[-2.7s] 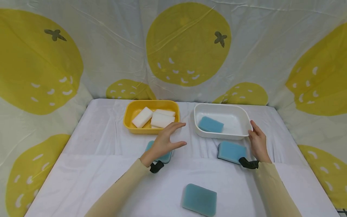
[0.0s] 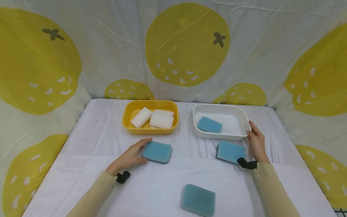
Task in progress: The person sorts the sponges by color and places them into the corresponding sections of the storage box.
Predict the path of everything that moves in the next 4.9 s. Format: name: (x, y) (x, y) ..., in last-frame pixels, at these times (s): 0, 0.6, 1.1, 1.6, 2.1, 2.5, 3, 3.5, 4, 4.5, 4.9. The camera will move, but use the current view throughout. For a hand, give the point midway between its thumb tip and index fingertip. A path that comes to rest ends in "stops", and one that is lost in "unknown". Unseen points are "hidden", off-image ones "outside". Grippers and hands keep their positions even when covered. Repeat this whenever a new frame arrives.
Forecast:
blue sponge: (157, 152) (158, 152) (162, 149) (170, 141) (178, 133) (184, 130) (192, 126) (201, 123) (207, 120) stops
left hand: (153, 150) (154, 150) (157, 147) (165, 139) (173, 133) (179, 129) (187, 125) (196, 121) (202, 118) (205, 116) (206, 117)

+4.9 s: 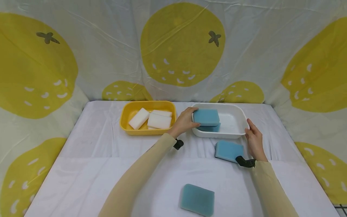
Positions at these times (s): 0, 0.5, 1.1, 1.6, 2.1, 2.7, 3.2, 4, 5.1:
left hand: (203, 116) (204, 116) (206, 118) (206, 119) (202, 120) (196, 128) (192, 134) (186, 154) (190, 190)

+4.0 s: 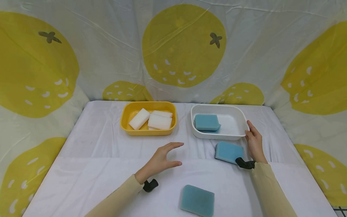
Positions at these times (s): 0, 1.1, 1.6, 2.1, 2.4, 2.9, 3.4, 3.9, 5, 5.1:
blue-green sponge: (197, 201) (197, 201) (197, 201) (197, 201) (198, 199) (198, 180) (201, 165) (206, 153) (218, 132) (220, 131)
left hand: (186, 154) (190, 191) (193, 200) (194, 201) (194, 198) (194, 180) (196, 166) (201, 153) (214, 133) (215, 131)

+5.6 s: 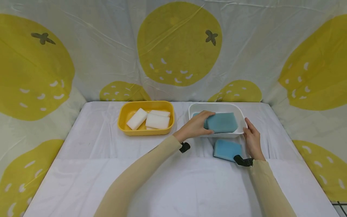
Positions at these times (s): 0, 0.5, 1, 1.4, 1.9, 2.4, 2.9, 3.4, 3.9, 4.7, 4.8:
blue-green sponge: (222, 123) (226, 118) (230, 115) (233, 115) (233, 118) (228, 124) stops
left hand: (219, 123) (224, 117) (228, 114) (231, 115) (232, 118) (229, 119) (215, 111) (200, 111) (195, 114) (194, 117) (194, 117)
right hand: (251, 122) (251, 122) (251, 122) (251, 122) (251, 122) (251, 122) (251, 122) (251, 122) (258, 122) (258, 130) (257, 131)

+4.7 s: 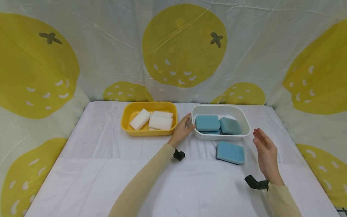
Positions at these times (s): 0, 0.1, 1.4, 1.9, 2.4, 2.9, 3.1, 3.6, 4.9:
blue sponge: (230, 153) (230, 153) (230, 153) (231, 153) (230, 152) (229, 152) (229, 151) (231, 141) (234, 121)
right hand: (261, 133) (261, 134) (242, 148) (239, 152) (239, 153) (238, 151) (238, 149) (240, 141) (245, 120)

